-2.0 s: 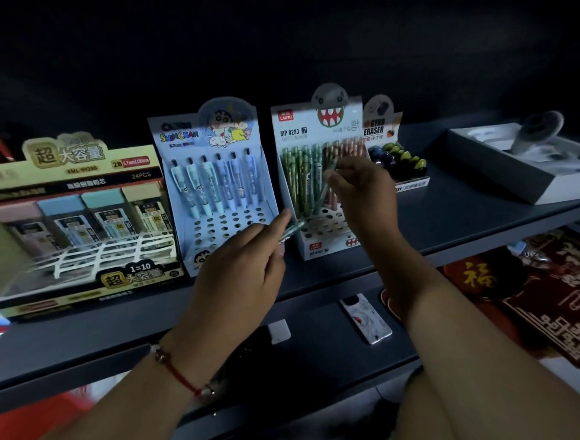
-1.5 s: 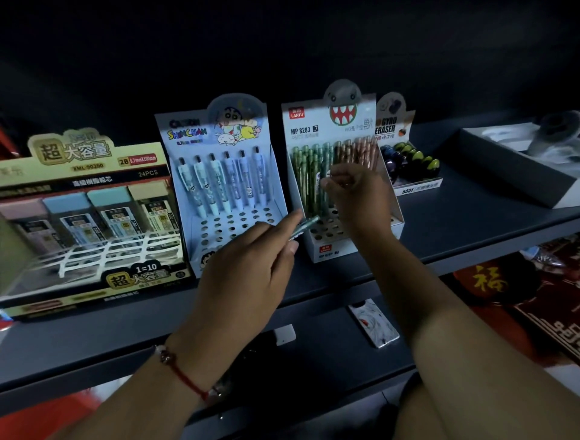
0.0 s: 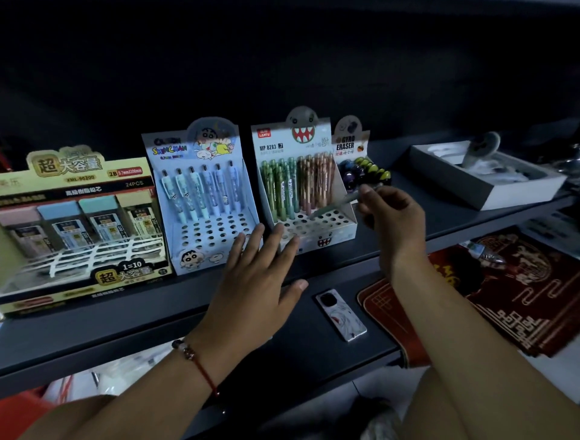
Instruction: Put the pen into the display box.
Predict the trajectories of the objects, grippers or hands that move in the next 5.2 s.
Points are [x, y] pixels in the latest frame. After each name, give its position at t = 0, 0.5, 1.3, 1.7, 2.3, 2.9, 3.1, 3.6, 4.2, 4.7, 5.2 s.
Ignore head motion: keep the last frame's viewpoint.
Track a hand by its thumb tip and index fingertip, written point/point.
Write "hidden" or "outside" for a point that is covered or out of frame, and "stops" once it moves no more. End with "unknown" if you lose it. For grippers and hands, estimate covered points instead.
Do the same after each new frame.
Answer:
teal pen: [349, 198] [315, 196] [299, 197] hidden hidden hidden hidden hidden hidden hidden hidden
left hand: [304, 277]/[296, 231] [302, 269]/[293, 231] [298, 269]/[291, 237] [345, 260]/[338, 223] outside outside outside outside outside outside outside
right hand: [364, 190]/[365, 194] [316, 182]/[318, 189] [294, 185]/[302, 175] [352, 233]/[358, 209] outside outside outside outside outside outside outside

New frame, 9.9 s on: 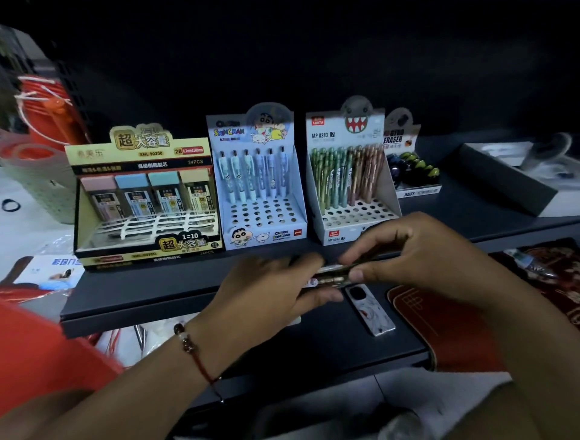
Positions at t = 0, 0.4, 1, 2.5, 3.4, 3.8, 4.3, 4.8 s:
bunch of pens: [324, 278] [346, 282] [349, 291] [324, 246] [319, 257] [338, 268] [339, 260] [358, 253]
green pen: [344, 267] [386, 239] [412, 238] [333, 189] stops
brown pen: hidden hidden hidden hidden [330, 251] [357, 261] [402, 224] [438, 224]
left hand: [343, 293]/[318, 269] [352, 303]/[348, 249] [352, 302]/[328, 286] [324, 258]/[309, 238] [322, 272]/[308, 250] [355, 280]/[337, 258] [357, 272]/[341, 251] [378, 266]/[362, 244]
right hand: [352, 277]/[344, 264] [437, 213]/[427, 202] [428, 185]/[416, 202] [333, 181]/[339, 170] [348, 253]/[341, 240] [376, 266]/[370, 252] [444, 205]/[438, 203] [451, 202]/[453, 184]

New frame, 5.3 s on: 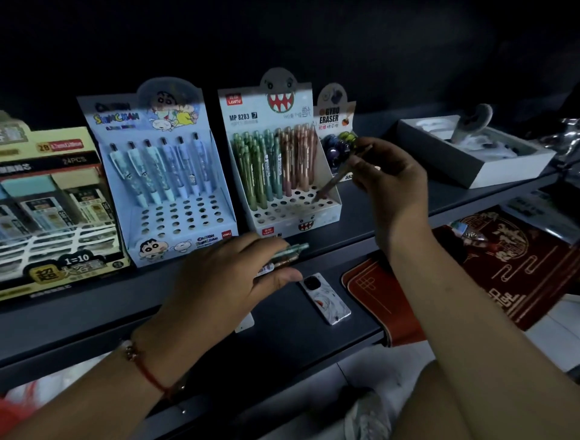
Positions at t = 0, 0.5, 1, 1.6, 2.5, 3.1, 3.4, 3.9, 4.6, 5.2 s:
bunch of pens: [282, 259] [279, 242] [275, 231] [272, 225] hidden hidden hidden hidden hidden hidden
brown pen: [340, 176] [306, 171] [294, 168] [294, 166] [294, 166] [294, 166] [294, 166] hidden hidden hidden
teal pen: hidden hidden hidden hidden [327, 218] [348, 201] [334, 174] [295, 172] [273, 184] [269, 182]
pinkish-brown pen: hidden hidden hidden hidden [275, 227] [275, 232] [278, 237] [264, 231] [260, 226] [239, 225]
left hand: [298, 270]/[285, 241] [292, 251]/[283, 230] [291, 238]/[282, 221] [284, 230]/[275, 224] [272, 243]/[280, 193] [261, 245]/[268, 217] [259, 246]/[268, 222] [247, 240]/[255, 215] [245, 234]/[253, 211] [236, 237]/[236, 210]
right hand: [352, 163]/[354, 144] [314, 161]/[311, 148] [294, 151]/[292, 157] [278, 201]/[272, 219] [376, 194]/[374, 213] [358, 186]/[361, 186] [347, 165]/[349, 165] [298, 153]/[298, 150] [268, 165]/[272, 168] [244, 225]/[241, 230]

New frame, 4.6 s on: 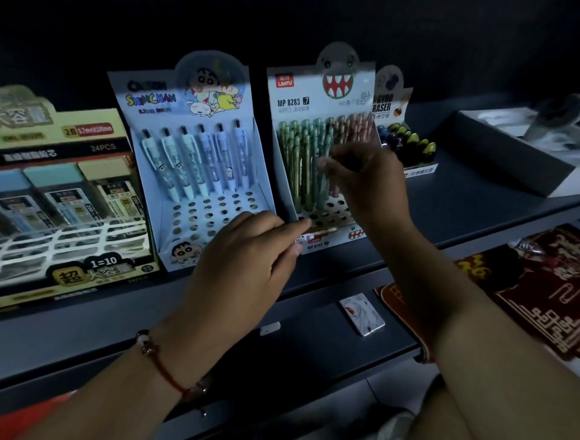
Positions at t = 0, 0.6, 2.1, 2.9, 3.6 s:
pinkish-brown pen: [314, 235] [288, 233] [378, 171] [344, 177] hidden
left hand: [296, 244]/[305, 215] [284, 247]/[286, 213] [331, 269]/[325, 234] [327, 257]/[323, 225] outside
right hand: [322, 158]/[325, 161] [298, 235]/[290, 238] [400, 153]/[390, 148] [347, 166]/[345, 167] outside

